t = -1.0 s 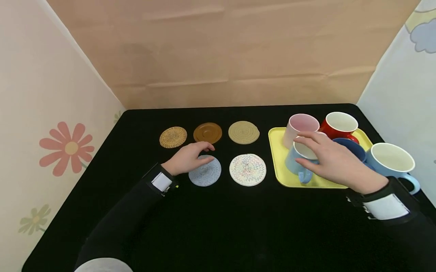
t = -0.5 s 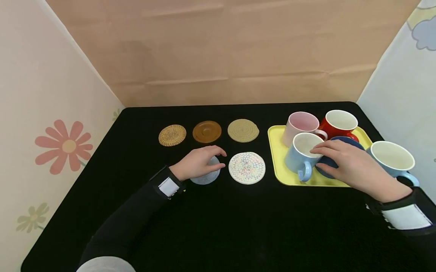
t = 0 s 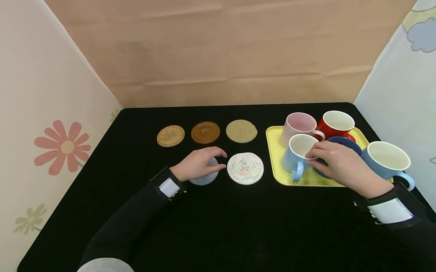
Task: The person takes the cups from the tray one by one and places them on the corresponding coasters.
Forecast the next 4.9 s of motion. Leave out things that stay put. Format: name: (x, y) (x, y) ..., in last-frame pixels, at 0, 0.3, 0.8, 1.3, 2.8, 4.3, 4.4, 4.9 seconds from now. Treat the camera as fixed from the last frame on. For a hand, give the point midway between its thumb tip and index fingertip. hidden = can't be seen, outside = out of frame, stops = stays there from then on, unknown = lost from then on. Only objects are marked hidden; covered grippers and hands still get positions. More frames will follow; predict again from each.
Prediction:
small light blue mug with white inside: (299, 156) (295, 156) (291, 156) (294, 156) (295, 156) (232, 137) (226, 136) (203, 134)
left hand: (228, 163) (233, 162) (250, 157) (278, 163) (286, 168) (224, 150) (218, 150) (196, 147)
right hand: (313, 165) (302, 165) (296, 161) (318, 174) (308, 189) (306, 189) (304, 188) (284, 183)

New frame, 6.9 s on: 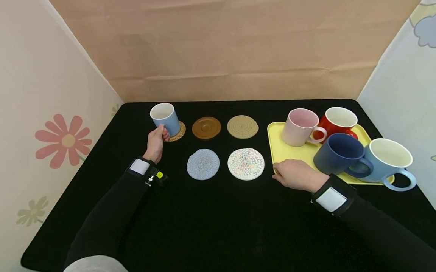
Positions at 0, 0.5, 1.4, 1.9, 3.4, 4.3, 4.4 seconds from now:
dark blue mug: (339, 154) (339, 154) (339, 154) (339, 154) (329, 154) (300, 153) (299, 154)
left hand: (165, 129) (165, 129) (154, 125) (194, 138) (215, 150) (217, 150) (219, 150)

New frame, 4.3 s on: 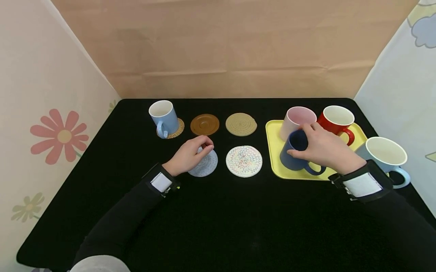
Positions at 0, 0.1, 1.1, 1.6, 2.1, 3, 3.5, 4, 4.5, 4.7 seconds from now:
dark blue mug: (298, 150) (296, 151) (295, 154) (288, 151) (288, 148) (292, 148) (292, 147) (294, 150) stops
left hand: (216, 147) (217, 148) (214, 148) (223, 149) (246, 157) (294, 164) (298, 168) (288, 163) stops
right hand: (298, 141) (297, 140) (296, 147) (291, 144) (293, 138) (305, 168) stops

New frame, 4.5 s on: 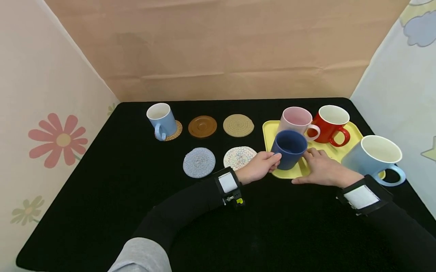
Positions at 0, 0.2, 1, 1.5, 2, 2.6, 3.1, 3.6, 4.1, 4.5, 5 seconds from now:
dark blue mug: (289, 150) (289, 150) (267, 137) (231, 126) (208, 119) (199, 115) stops
left hand: (283, 162) (282, 163) (258, 148) (225, 138) (205, 129) (201, 122) (203, 123) (204, 124) (203, 124) (201, 124) (188, 145)
right hand: (300, 166) (300, 166) (299, 169) (300, 169) (282, 165) stops

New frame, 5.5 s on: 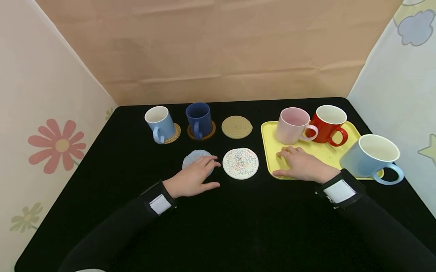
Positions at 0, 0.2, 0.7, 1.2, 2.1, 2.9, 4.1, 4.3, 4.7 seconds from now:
pink mug: (292, 126) (292, 126) (292, 126) (293, 127) (294, 130) (293, 132) (255, 115) (251, 114) (241, 112)
left hand: (222, 178) (237, 195) (240, 186) (234, 144) (231, 142) stops
right hand: (281, 164) (287, 154) (312, 124) (313, 127) (309, 140) (306, 143) (264, 126) (258, 125) (247, 123)

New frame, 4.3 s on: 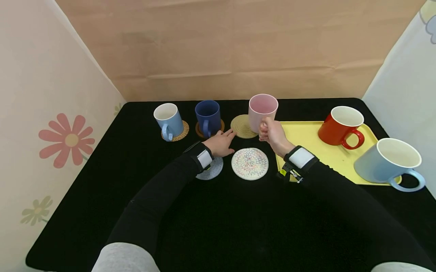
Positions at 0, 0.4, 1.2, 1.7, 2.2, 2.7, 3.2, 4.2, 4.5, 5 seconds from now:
pink mug: (263, 113) (252, 112) (248, 114) (246, 116) stops
right hand: (270, 125) (258, 123) (251, 124) (250, 126) (248, 127) (248, 127) (246, 126) (303, 146) (351, 140) (390, 139)

